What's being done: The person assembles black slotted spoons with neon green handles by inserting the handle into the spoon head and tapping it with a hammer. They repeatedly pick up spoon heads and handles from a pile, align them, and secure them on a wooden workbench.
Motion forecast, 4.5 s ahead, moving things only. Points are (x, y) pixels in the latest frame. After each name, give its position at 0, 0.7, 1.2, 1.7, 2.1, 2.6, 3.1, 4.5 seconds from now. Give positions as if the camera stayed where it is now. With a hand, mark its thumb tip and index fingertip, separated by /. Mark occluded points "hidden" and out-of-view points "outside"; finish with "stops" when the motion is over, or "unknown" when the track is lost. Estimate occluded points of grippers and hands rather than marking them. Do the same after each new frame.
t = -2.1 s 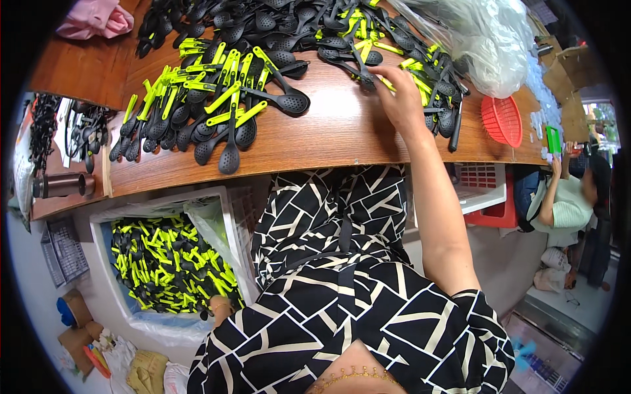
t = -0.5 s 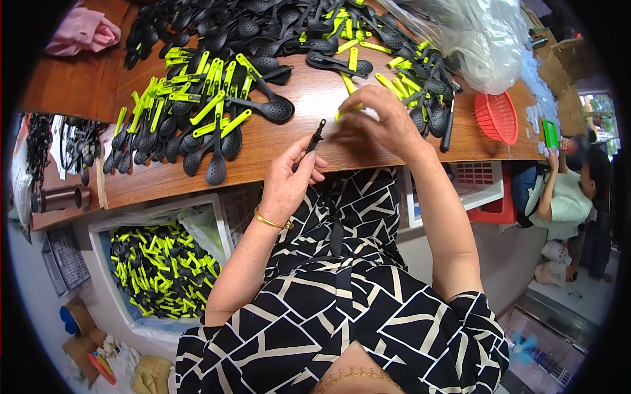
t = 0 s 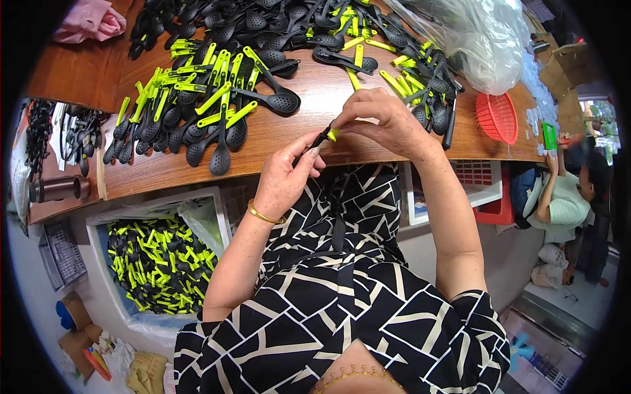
black slotted spoon: (312, 148) (305, 191) (305, 187) (304, 194) (309, 174) (310, 179) (312, 192) hidden
neon green handle piece: (332, 134) (312, 145) (313, 146) (307, 150) (321, 132) (316, 134) (314, 139) hidden
neon green handle piece: hidden hidden hidden hidden hidden (383, 53) (320, 138) hidden
black slotted spoon: (273, 100) (273, 100) (273, 100) (273, 100) (273, 100) (273, 100) (273, 100) (296, 114)
left hand: (316, 152)/(320, 134) (309, 183)/(318, 178) (311, 178)/(317, 173) (306, 183)/(308, 172) (314, 159)/(315, 151) (313, 161)/(315, 151) (316, 167)/(317, 157) (218, 278)/(215, 277)
right hand: (345, 132)/(339, 127) (324, 166)/(312, 162) (309, 171)/(310, 161) (382, 99)/(382, 88) (384, 54)/(383, 46) (381, 62)/(382, 52) (317, 146)/(314, 121) (313, 120)/(313, 111)

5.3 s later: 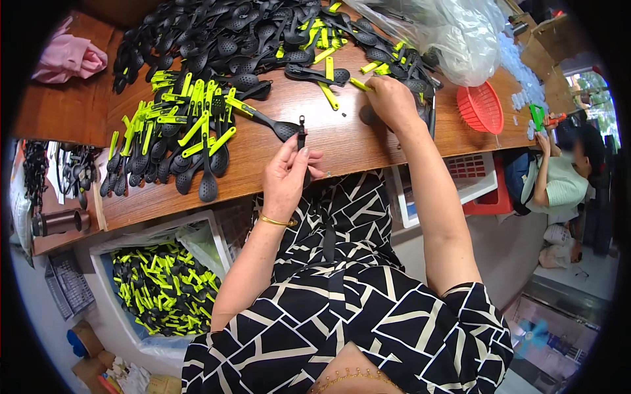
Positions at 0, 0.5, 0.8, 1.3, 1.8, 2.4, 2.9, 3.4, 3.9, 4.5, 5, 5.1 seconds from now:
black slotted spoon: (303, 148) (305, 160) (305, 165) (299, 217) (282, 212) (279, 213) (279, 214) (283, 214) (285, 222) stops
neon green handle piece: (360, 86) (319, 124) (320, 128) (318, 167) (268, 173) (271, 173) (270, 174) (273, 171) (279, 175) (282, 177) (272, 175) (269, 175)
neon green handle piece: hidden hidden hidden hidden hidden hidden hidden (366, 68) (285, 192) (277, 189) (272, 171) (269, 171)
black slotted spoon: hidden (370, 107) (370, 107) (370, 107) (370, 107) (361, 112) (297, 119) stops
left hand: (304, 151)/(305, 134) (308, 160)/(311, 141) (309, 166)/(314, 148) (303, 189)/(326, 182) (280, 193)/(288, 193) (280, 192)/(286, 194) (278, 193)/(288, 192) (283, 192)/(289, 190) (286, 200)/(286, 188) (283, 194)/(286, 190) (279, 191)/(285, 189) (276, 194)/(282, 192)
right hand: (366, 93)/(367, 85) (318, 132)/(317, 125) (319, 138)/(315, 131) (314, 184)/(309, 160) (304, 165)/(296, 146) (372, 86)/(372, 84) (379, 82)/(375, 76) (362, 83)/(362, 77) (294, 185)/(284, 180) (283, 180)/(273, 170) (288, 195)/(276, 181) (292, 209)/(272, 188)

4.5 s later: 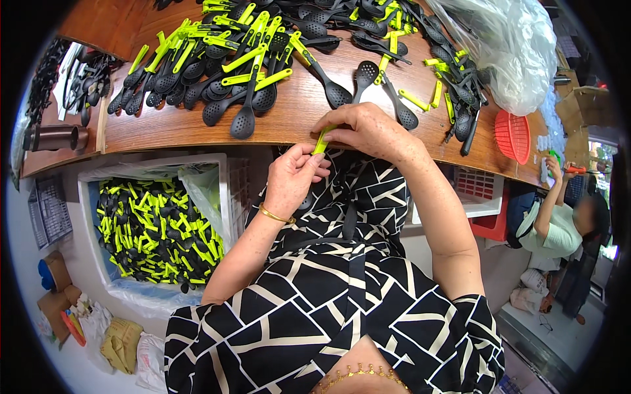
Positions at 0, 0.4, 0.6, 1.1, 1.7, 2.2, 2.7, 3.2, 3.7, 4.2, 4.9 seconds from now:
black slotted spoon: (309, 182) (314, 180) (312, 185) (253, 206) hidden hidden hidden hidden hidden hidden hidden
neon green handle piece: (323, 136) (317, 131) (313, 129) (242, 164) hidden hidden hidden hidden hidden hidden hidden
neon green handle piece: (319, 147) (318, 127) (313, 125) (241, 162) hidden hidden hidden hidden hidden hidden hidden
black slotted spoon: (399, 106) (399, 106) (399, 106) (399, 106) (396, 93) (330, 142) (351, 156) (354, 156) (352, 164) (352, 164) (344, 195)
neon green handle piece: (413, 99) (413, 99) (413, 99) (413, 99) (413, 99) (413, 99) (398, 103) (389, 131) (372, 130) (366, 127) (358, 149)
left hand: (320, 154)/(321, 151) (317, 150)/(322, 150) (313, 151)/(318, 151) (249, 182)/(252, 178) (210, 244)/(206, 247) (335, 152)/(339, 135) (352, 146)/(358, 135) (354, 154)/(360, 142) (355, 154)/(362, 144) (354, 157)/(363, 148) (351, 174)/(353, 170)
right hand: (329, 138)/(320, 126) (328, 156)/(323, 137) (326, 172)/(315, 143) (391, 131)/(388, 116) (399, 100)/(402, 98) (339, 157)/(336, 152) (408, 107)/(410, 101) (397, 133)/(395, 123) (375, 128)/(375, 104) (358, 140)/(367, 105) (367, 159)/(365, 113)

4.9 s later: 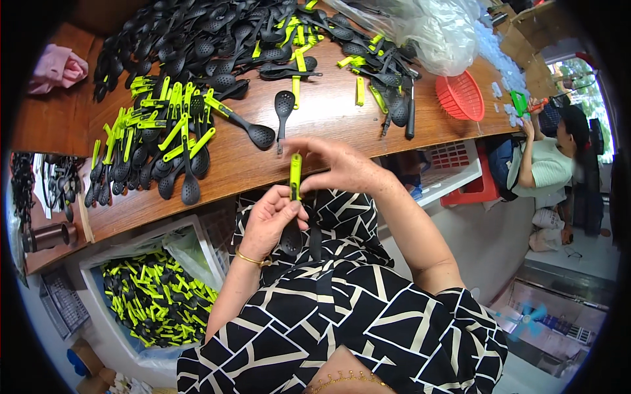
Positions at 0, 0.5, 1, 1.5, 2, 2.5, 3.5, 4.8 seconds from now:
black slotted spoon: (292, 225) (279, 212) (278, 212) (279, 207) (276, 205) (281, 213) (216, 256) hidden
neon green handle piece: (296, 176) (272, 168) (277, 158) (279, 159) (276, 166) (284, 176) (214, 225) hidden
neon green handle piece: (379, 98) (371, 89) (274, 179) (274, 178) (276, 166) (284, 175) (215, 223) hidden
neon green handle piece: (360, 91) (360, 91) (360, 91) (360, 91) (360, 91) (360, 91) (360, 91) (314, 71)
left hand: (297, 202)/(300, 197) (279, 189)/(287, 188) (282, 188)/(288, 186) (282, 190)/(288, 191) (280, 188)/(288, 192) (285, 196)/(291, 197) (219, 240)/(217, 230) (302, 143)/(302, 131)
right hand: (305, 184)/(287, 143) (377, 95)/(381, 91) (286, 170)/(277, 166) (285, 167)/(279, 163) (282, 178)/(273, 143) (280, 183)/(280, 140) (256, 217)/(240, 178) (313, 83)/(316, 71)

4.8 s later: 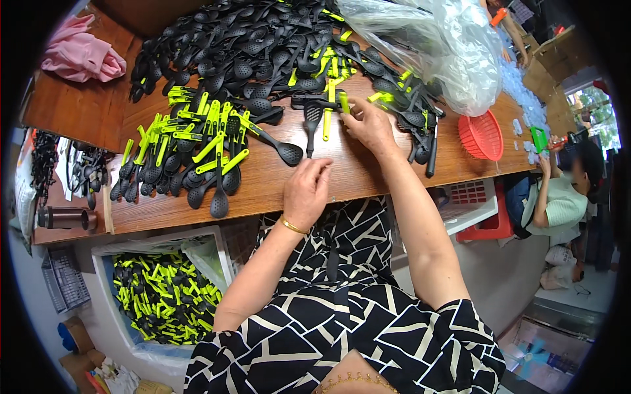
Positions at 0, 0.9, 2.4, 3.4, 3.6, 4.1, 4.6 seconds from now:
black slotted spoon: (312, 123) (316, 137) (319, 191) (305, 194) (305, 196) (308, 197) (309, 200)
neon green handle piece: (345, 104) (359, 138) (333, 157) (297, 148) (299, 148) (305, 148) (308, 151)
neon green handle piece: hidden hidden (337, 95) (340, 95) (346, 106) (345, 116) (344, 138)
left hand: (328, 173)/(330, 161) (279, 137)/(313, 138) (327, 187)/(332, 178) (304, 172)/(304, 163) (305, 172)/(305, 163) (310, 173)/(309, 164) (312, 175)/(311, 167)
right hand: (344, 115)/(347, 103) (353, 144)/(357, 136) (328, 170)/(331, 155) (349, 90)/(345, 85) (351, 101)/(354, 96) (343, 121)/(344, 97) (371, 99)/(371, 79)

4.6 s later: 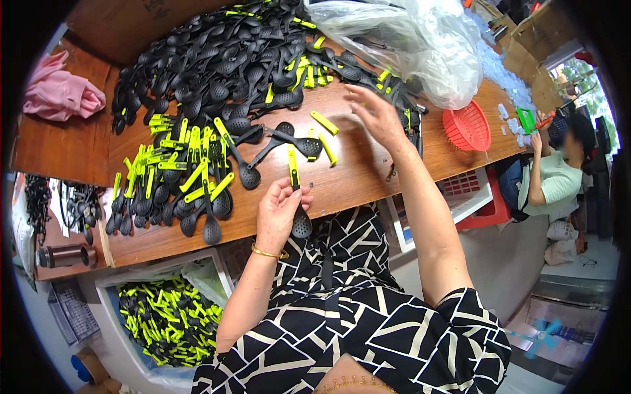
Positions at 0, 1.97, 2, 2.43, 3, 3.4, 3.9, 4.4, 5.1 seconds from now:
neon green handle piece: (293, 167) (295, 179) (294, 178) (291, 179) (288, 182) (291, 183) (286, 185) (292, 187) (296, 186)
large clear plastic bag: (419, 45) (424, 24) (426, 21) (408, 16) (415, 18) stops
bunch of black slotted spoons: hidden hidden hidden hidden (291, 51) (292, 44) (196, 90) (197, 96) (197, 96)
bunch of neon green handle pieces: hidden hidden hidden hidden hidden hidden outside outside (229, 16)
left hand: (300, 190)/(298, 182) (299, 203)/(297, 192) (299, 203)/(297, 192) (296, 201)/(296, 192) (293, 205)/(292, 196) (297, 206)/(296, 196) (292, 209)/(290, 198) (298, 212)/(298, 199) (299, 208)/(301, 197)
right hand: (352, 106)/(349, 85) (410, 41)/(408, 42) (420, 28)/(417, 30) outside (343, 36)/(332, 29) (288, 27)/(295, 16) (184, 69)/(174, 57) (216, 49)/(225, 28) (236, 28)/(236, 22)

